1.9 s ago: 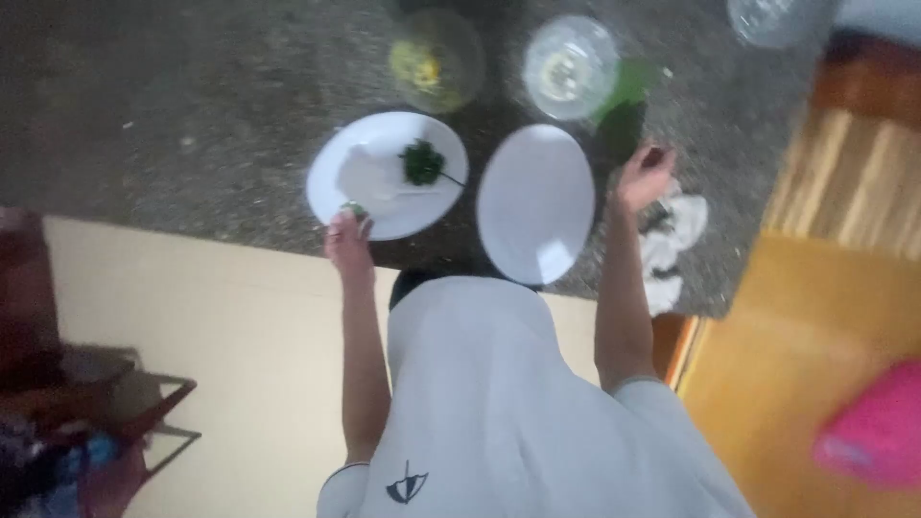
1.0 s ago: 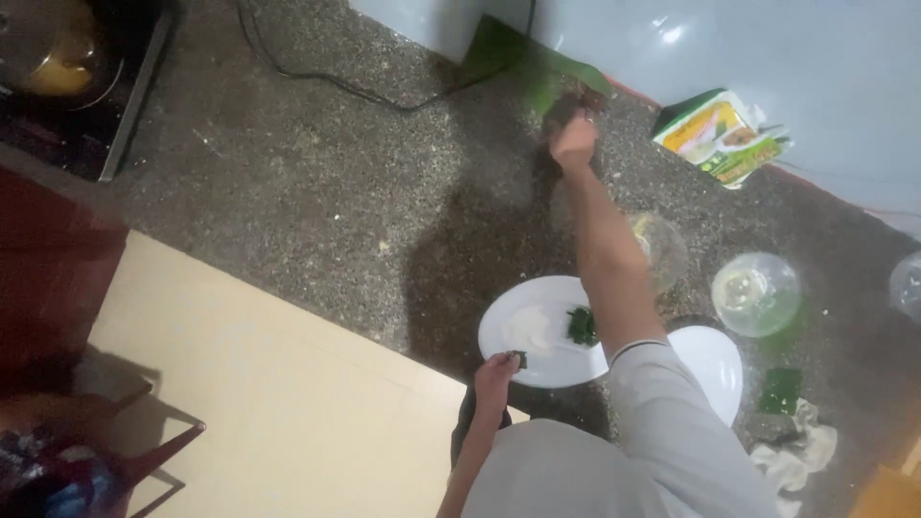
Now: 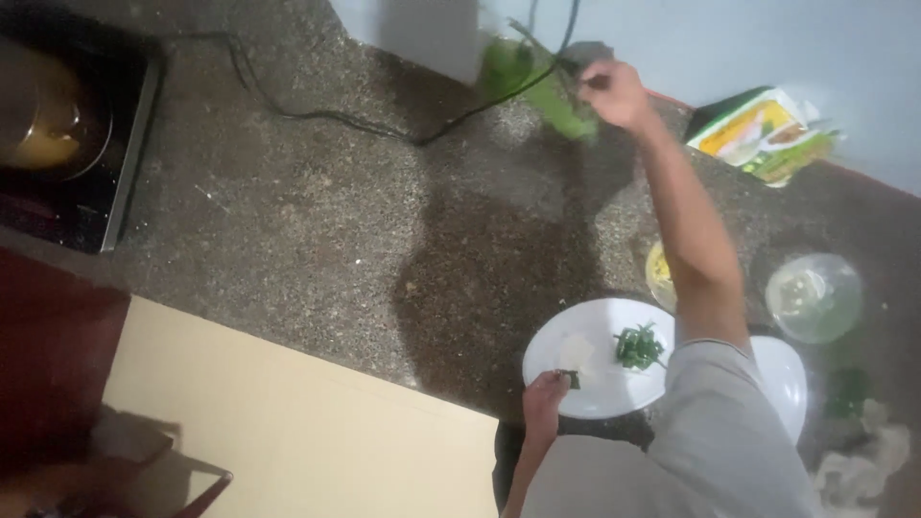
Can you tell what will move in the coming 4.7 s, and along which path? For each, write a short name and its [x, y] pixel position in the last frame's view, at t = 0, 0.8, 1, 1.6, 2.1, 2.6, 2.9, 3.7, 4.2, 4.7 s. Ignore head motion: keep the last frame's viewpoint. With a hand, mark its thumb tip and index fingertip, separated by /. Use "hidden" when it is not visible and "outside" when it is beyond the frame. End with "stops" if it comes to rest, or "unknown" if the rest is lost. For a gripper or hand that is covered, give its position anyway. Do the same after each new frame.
small leaf-wrapped parcel: [570, 378] [626, 379] [678, 414] [743, 508] [702, 491] [695, 485] [574, 434] [506, 242] [704, 371] [729, 453]
long tapered piece of banana leaf: [544, 50] [596, 340] [603, 363] [648, 379] [629, 407] [613, 404] [539, 355] [481, 233] [484, 222] [484, 222]
thin leaf tying strip: hidden hidden hidden hidden hidden hidden hidden [794, 446] [800, 464] [754, 464]
left hand: [566, 378]/[570, 377] [625, 386]/[627, 354] [678, 415]/[670, 405] [750, 511]/[736, 497] [699, 492]/[697, 486] [706, 483]/[700, 472] [573, 439]/[566, 427] [508, 242]/[490, 238] [727, 369]/[705, 350] [734, 454]/[737, 446]
right hand: [585, 90]/[581, 83] [647, 393]/[652, 383] [671, 441]/[667, 428] [744, 463]/[752, 478] [728, 478]/[722, 484] [712, 479]/[701, 477] [705, 448]/[693, 448] [828, 443]/[814, 435] [816, 471]/[788, 482] [761, 471]/[766, 471]

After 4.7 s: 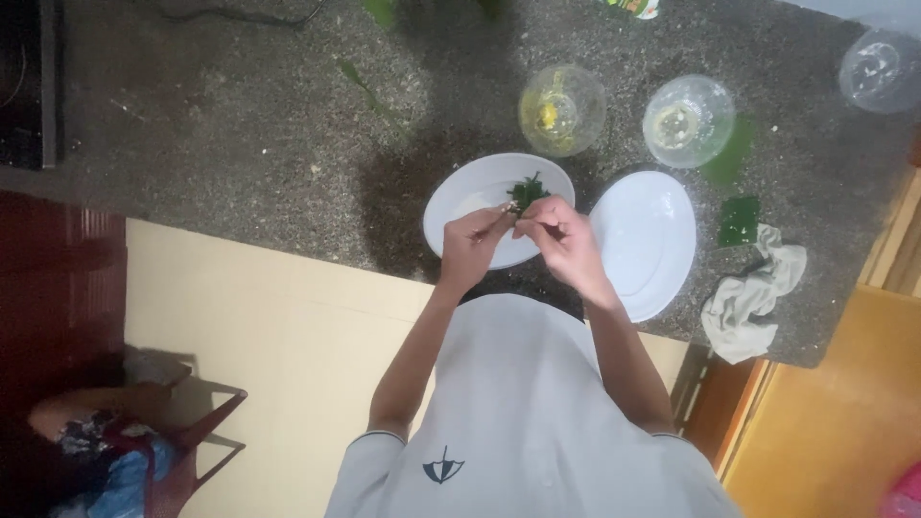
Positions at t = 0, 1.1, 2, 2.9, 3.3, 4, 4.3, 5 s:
small leaf-wrapped parcel: [509, 217] [517, 225] [508, 234] [556, 267] [632, 293] [730, 336] [733, 324] [734, 327]
thin leaf tying strip: [524, 219] [526, 222] [524, 240] [559, 259] [635, 285] [737, 323] stops
left hand: [513, 217]/[516, 210] [519, 232]/[513, 220] [494, 222]/[501, 225] [547, 259]/[553, 257] [629, 288]/[636, 287] [745, 332]/[741, 339] [748, 316]/[743, 328] [745, 329]/[740, 332]
right hand: [525, 221]/[525, 218] [524, 226]/[529, 224] [533, 245]/[537, 248] [570, 261]/[570, 259] [641, 279]/[646, 273] [726, 319]/[730, 322] [731, 306]/[735, 310] [732, 306]/[748, 290]

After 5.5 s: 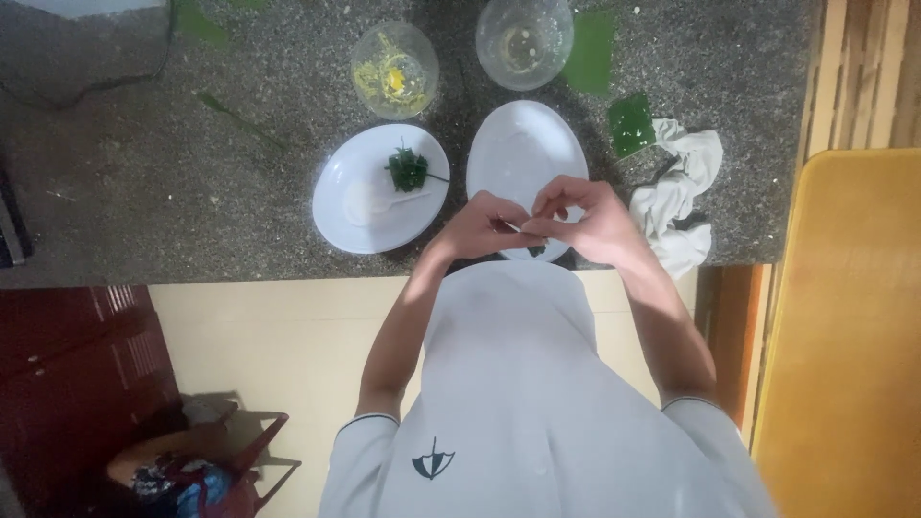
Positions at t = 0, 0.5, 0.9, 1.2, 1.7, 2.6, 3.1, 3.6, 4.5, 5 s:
small leaf-wrapped parcel: [535, 245] [528, 240] [519, 233] [515, 228] [516, 224] [511, 211] [510, 221] [505, 219] [505, 199] [516, 197]
thin leaf tying strip: [520, 229] [518, 223] [521, 212] [518, 211] [519, 204] [512, 198] [511, 204] [507, 202] [507, 217] [519, 186]
left hand: [538, 240]/[534, 242] [529, 232]/[532, 228] [515, 222]/[521, 221] [511, 216]/[514, 214] [512, 214]/[512, 218] [507, 203]/[511, 213] [504, 208]/[509, 213] [504, 205]/[506, 204] [498, 200]/[502, 201] [522, 233]/[514, 193]
right hand: [525, 229]/[535, 214] [518, 222]/[535, 207] [534, 220]/[528, 217] [534, 211]/[529, 218] [528, 212]/[526, 207] [509, 212]/[517, 209] [515, 211]/[511, 223] [520, 218]/[514, 209] [509, 224]/[519, 202] [529, 196]/[524, 197]

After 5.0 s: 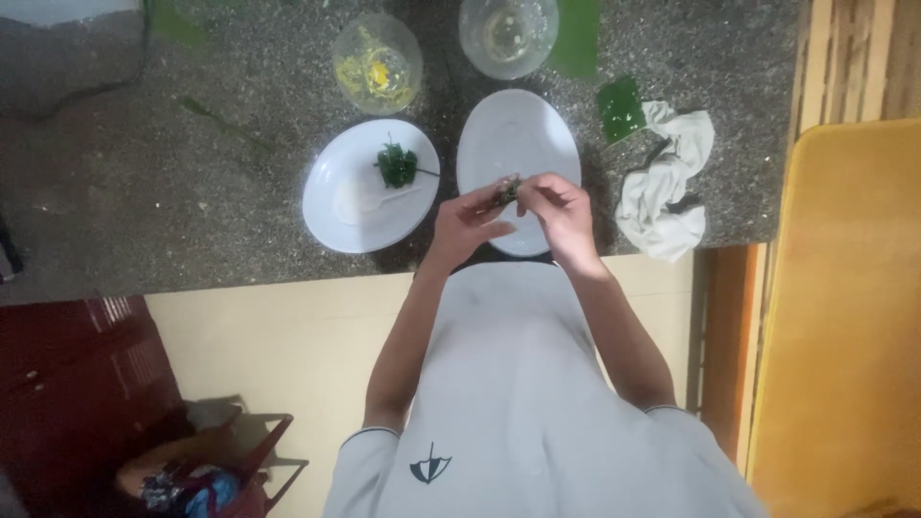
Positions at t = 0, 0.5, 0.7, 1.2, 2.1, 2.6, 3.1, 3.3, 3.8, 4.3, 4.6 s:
small leaf-wrapped parcel: [508, 191] [497, 188] [502, 194] [502, 203] [511, 209] [499, 199] [507, 193] [506, 187] [519, 175] [531, 174] [537, 176]
thin leaf tying strip: [511, 180] [525, 192] [528, 195] [531, 186] [529, 211] [522, 195] [520, 181] [511, 181] hidden hidden hidden
left hand: [515, 227]/[506, 187] [494, 186]/[500, 182] [503, 191]/[491, 178] [503, 198]/[501, 193] [510, 205]/[506, 204] [495, 196]/[493, 197] [506, 190]/[501, 190] [506, 187]/[501, 187] [512, 177]/[509, 179] [522, 174]/[519, 179] [525, 175]/[521, 181]
right hand: [521, 189]/[517, 191] [553, 188]/[551, 184] [546, 193]/[545, 190] [545, 187]/[544, 187] [539, 216]/[536, 202] [543, 192]/[539, 194] [535, 175]/[535, 178] [520, 177]/[519, 179] [516, 194]/[515, 197] [538, 188]/[539, 191] [540, 191]/[544, 194]

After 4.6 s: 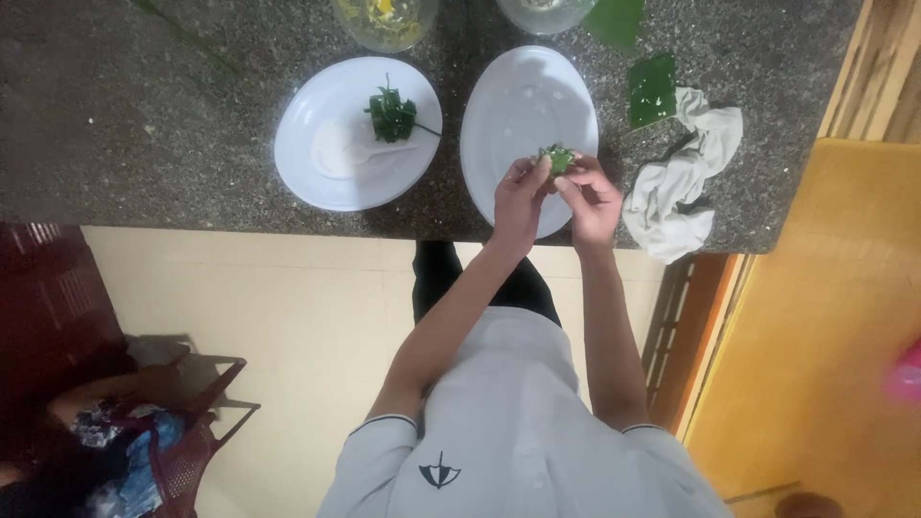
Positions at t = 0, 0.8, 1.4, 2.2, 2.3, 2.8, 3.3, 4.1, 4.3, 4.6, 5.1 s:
small leaf-wrapped parcel: [558, 160] [549, 166] [542, 172] [548, 172] [545, 172] [543, 186] [540, 195] [524, 150] [528, 160] [541, 168] [541, 194]
thin leaf tying strip: hidden [553, 151] [538, 149] [518, 146] [514, 147] [537, 171] [559, 196] hidden hidden hidden hidden
left hand: [547, 158]/[539, 164] [550, 175]/[546, 169] [550, 180]/[546, 172] [539, 170]/[545, 169] [536, 168]/[541, 167] [537, 181]/[543, 180] [536, 189]/[538, 196] [517, 158]/[513, 143] [524, 167]/[520, 150] [531, 177]/[533, 158] [531, 199]/[530, 191]
right hand: [558, 178]/[562, 182] [555, 181]/[562, 179] [543, 192]/[548, 187] [553, 181]/[558, 185] [553, 182]/[559, 186] [560, 190]/[562, 195] [571, 186]/[572, 191] [516, 164]/[515, 167] [527, 181]/[528, 180] [547, 180]/[548, 184] [543, 192]/[550, 199]

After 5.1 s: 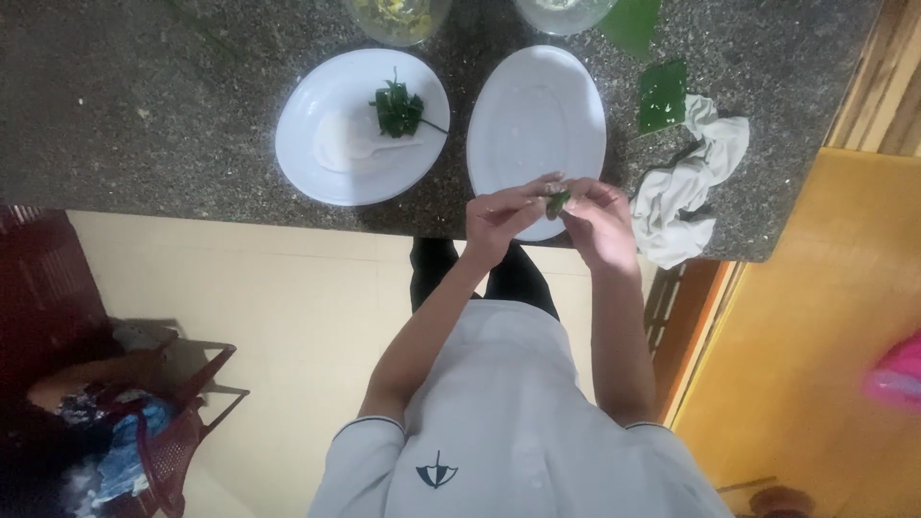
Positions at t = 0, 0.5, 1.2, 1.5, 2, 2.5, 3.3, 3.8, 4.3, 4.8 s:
small leaf-wrapped parcel: [557, 203] [549, 205] [546, 187] [545, 186] [534, 184] [491, 173] [409, 127] [412, 122] [398, 107] [389, 104]
left hand: [547, 208]/[547, 200] [547, 224]/[542, 214] [540, 182]/[540, 176] [540, 177]/[538, 169] [533, 180]/[529, 166] [481, 151]/[474, 152] [355, 148]/[358, 148] [372, 110]/[356, 102] [377, 109]/[364, 111] [372, 103]/[356, 91]
right hand: [558, 201]/[564, 207] [560, 208]/[569, 213] [555, 190]/[560, 190] [554, 188]/[561, 187] [533, 181]/[545, 172] [501, 171]/[505, 176] [413, 121]/[424, 120] [422, 119]/[429, 120] [403, 105]/[410, 103] [396, 92]/[403, 91]

